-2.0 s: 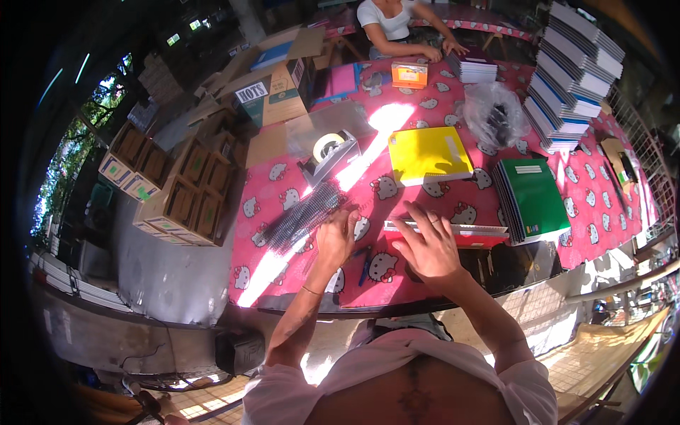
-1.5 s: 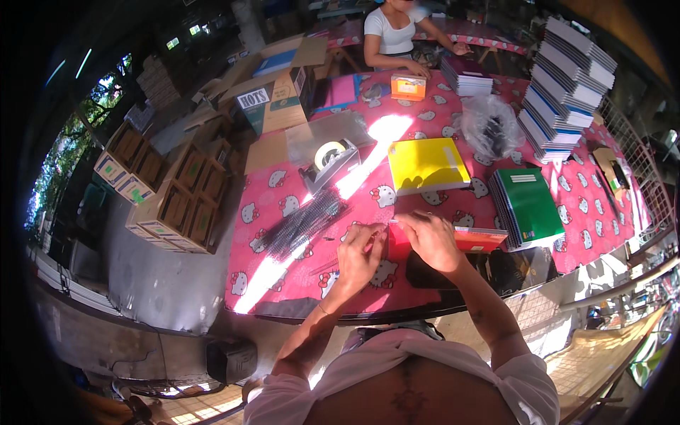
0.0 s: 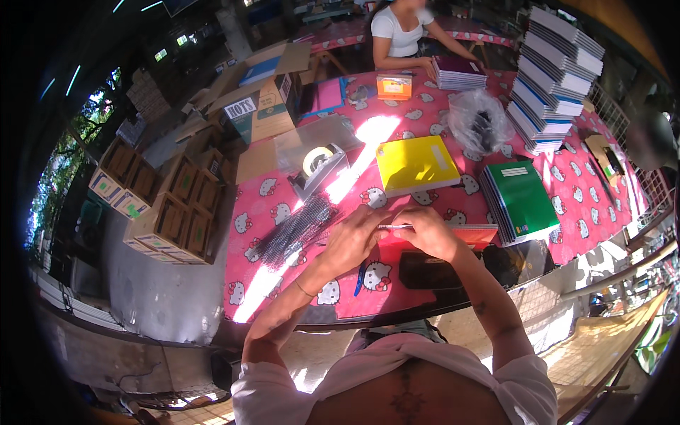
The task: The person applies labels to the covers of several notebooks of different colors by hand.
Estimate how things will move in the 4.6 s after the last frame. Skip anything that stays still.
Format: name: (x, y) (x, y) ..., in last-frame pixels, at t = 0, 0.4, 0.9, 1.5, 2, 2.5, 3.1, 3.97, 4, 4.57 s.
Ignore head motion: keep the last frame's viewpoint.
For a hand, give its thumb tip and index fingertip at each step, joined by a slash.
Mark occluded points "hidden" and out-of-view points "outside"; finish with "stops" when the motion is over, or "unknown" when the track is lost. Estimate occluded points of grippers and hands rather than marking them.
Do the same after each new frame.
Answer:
red notebook: (452, 235) (455, 234) (436, 239) (434, 238) (432, 239) (432, 239) (435, 241) (439, 246) (439, 246) (443, 240)
black spiral binding coil: (356, 232) (359, 231) (367, 225) (368, 221) (379, 220) (380, 230) (396, 227) (398, 230) (399, 230) (407, 221)
left hand: (386, 230)/(382, 221) (389, 233)/(384, 221) (409, 253)/(390, 223) (396, 234)/(392, 217) (415, 266)/(399, 231) (412, 238)/(404, 215) (431, 266)/(413, 233) (441, 244)/(434, 228) (441, 244)/(434, 227) (450, 240)/(436, 204)
right hand: (396, 232)/(398, 225) (395, 232)/(396, 224) (424, 231)/(419, 225) (420, 233)/(418, 225) (421, 231)/(420, 223) (444, 237)/(444, 227) (438, 238)/(435, 224) (462, 252)/(458, 240) stops

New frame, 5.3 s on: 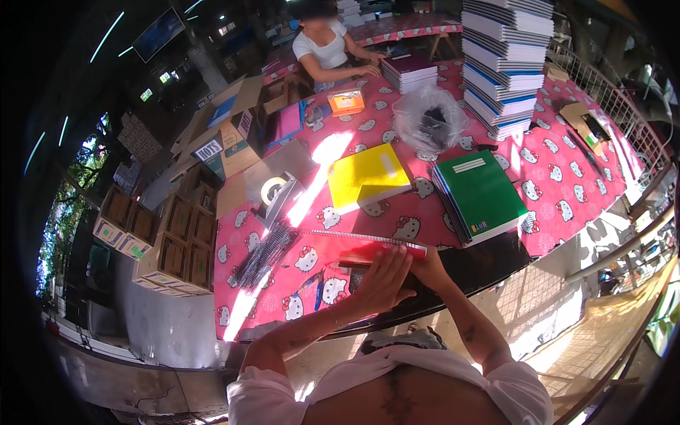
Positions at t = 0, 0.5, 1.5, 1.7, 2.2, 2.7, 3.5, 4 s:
red notebook: (367, 250) (368, 246) (393, 247) (395, 248) (365, 252) (447, 176) (493, 193) (486, 195)
blue-handled pliers: (316, 287) (316, 287) (344, 275) (346, 271) (313, 292) (315, 297) stops
black spiral binding coil: (358, 236) (369, 234) (391, 237) (394, 239) (365, 241) (424, 132) (459, 203) (455, 207)
left hand: (415, 295)/(407, 257) (428, 289)/(418, 248) (323, 271)/(340, 268) (323, 268)/(339, 264) (312, 294)/(311, 281) (401, 167)/(403, 153) (462, 180)/(450, 165) (476, 162)/(460, 156)
right hand: (401, 256)/(398, 241) (410, 258)/(408, 250) (346, 247)/(349, 240) (347, 248)/(350, 240) (379, 232)/(378, 212) (518, 220)/(525, 205) (534, 229)/(540, 231) (500, 217)/(495, 213)

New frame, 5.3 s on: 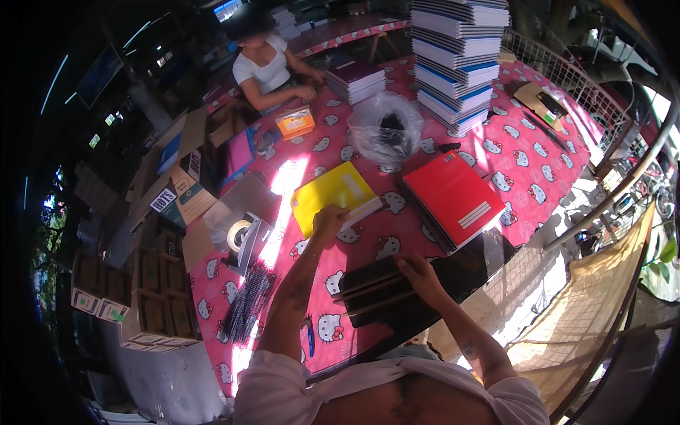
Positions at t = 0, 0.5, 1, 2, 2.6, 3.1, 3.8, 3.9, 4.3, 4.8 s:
yellow notebook: (335, 199) (376, 234) (400, 260) (359, 288) (364, 288) (364, 287) (367, 289) (368, 289) (369, 287) (374, 281)
left hand: (348, 216)/(347, 211) (357, 202)/(358, 191) (391, 256)/(394, 246) (259, 305)/(255, 302) (301, 305)/(296, 295) (310, 297)/(304, 293) (307, 295)/(302, 295) (307, 293)/(301, 294) (314, 295)/(308, 281) (314, 293)/(309, 287)
right hand: (400, 262)/(397, 258) (417, 242)/(420, 216) (413, 261)/(412, 251) (398, 267)/(402, 240) (320, 288)/(316, 280) (317, 288)/(315, 280) (316, 289)/(316, 283) (316, 287)/(315, 282) (324, 289)/(322, 282) (326, 288)/(325, 279)

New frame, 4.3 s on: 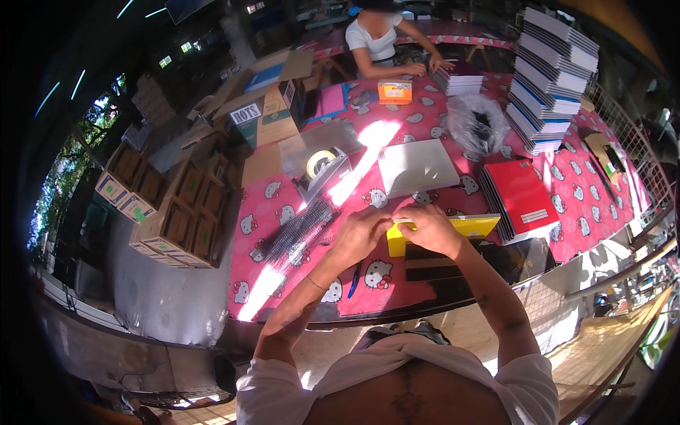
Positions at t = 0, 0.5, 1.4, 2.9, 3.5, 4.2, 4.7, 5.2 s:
yellow notebook: (450, 228) (453, 228) (434, 229) (432, 228) (446, 228) (435, 230) (436, 227) (427, 226)
black spiral binding coil: (351, 231) (351, 226) (352, 225) (375, 222) (391, 218) (409, 215) (415, 209) (429, 212)
left hand: (389, 228)/(388, 214) (387, 228)/(384, 221) (393, 222)/(388, 217) (425, 261)/(416, 229) (442, 249)/(424, 218) (441, 256)/(429, 220) (449, 258)/(441, 221) (466, 247)/(462, 209)
right hand: (400, 226)/(400, 219) (400, 227)/(401, 219) (418, 223)/(409, 214) (434, 223)/(429, 214) (476, 219)/(478, 184) (464, 230)/(457, 218) (460, 234)/(454, 224) (460, 238)/(456, 226)

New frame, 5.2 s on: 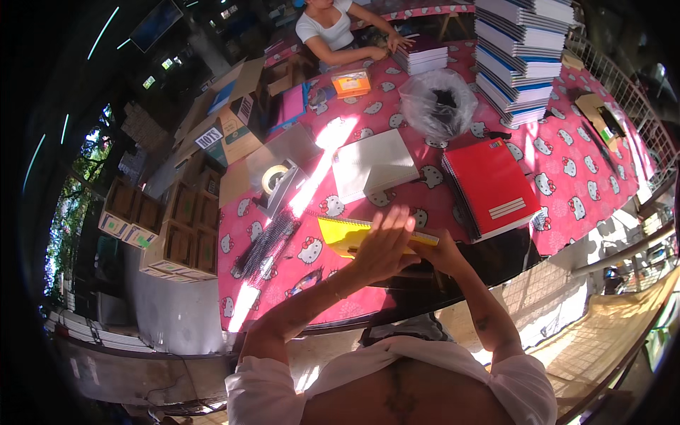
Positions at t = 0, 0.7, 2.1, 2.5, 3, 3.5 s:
yellow notebook: (372, 237) (366, 236) (355, 291) (408, 217) (487, 185) (489, 182)
blue-handled pliers: (311, 279) (311, 279) (332, 277) (308, 281) (311, 284) (315, 288)
black spiral binding coil: (370, 223) (372, 219) (398, 247) (455, 165) (515, 176) (517, 177)
left hand: (418, 256)/(407, 216) (442, 243)/(424, 196) (332, 270)/(343, 264) (317, 283)/(314, 270) (345, 209)/(339, 190) (370, 194)/(370, 182)
right hand: (410, 247)/(406, 233) (414, 245)/(413, 236) (345, 253)/(348, 246) (459, 190)/(466, 172) (509, 166)/(515, 163) (510, 171)/(516, 167)

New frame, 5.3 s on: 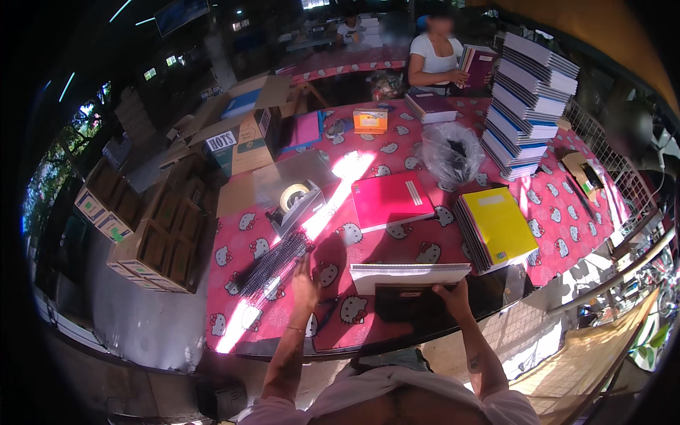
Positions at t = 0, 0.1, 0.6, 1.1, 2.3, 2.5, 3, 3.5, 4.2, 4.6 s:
black spiral binding coil: hidden hidden (316, 265) (314, 280) (325, 269) (324, 268) (319, 268) (337, 261) (344, 255) (347, 256)
left hand: (314, 274)/(307, 261) (288, 268)/(282, 262) (317, 265)/(315, 261) (343, 277)/(342, 267) (356, 266)/(352, 258) (353, 274)/(350, 260) (358, 270)/(355, 258) (379, 284)/(352, 255) (388, 291)/(365, 261) (390, 289)/(370, 258)
right hand: (431, 287)/(441, 271) (428, 286)/(437, 268) (373, 272)/(368, 257) (370, 268)/(361, 256) (367, 267)/(364, 258) (367, 269)/(365, 263) (391, 271)/(384, 263) (395, 268)/(389, 260) (409, 269)/(405, 257) (408, 269)/(402, 258)

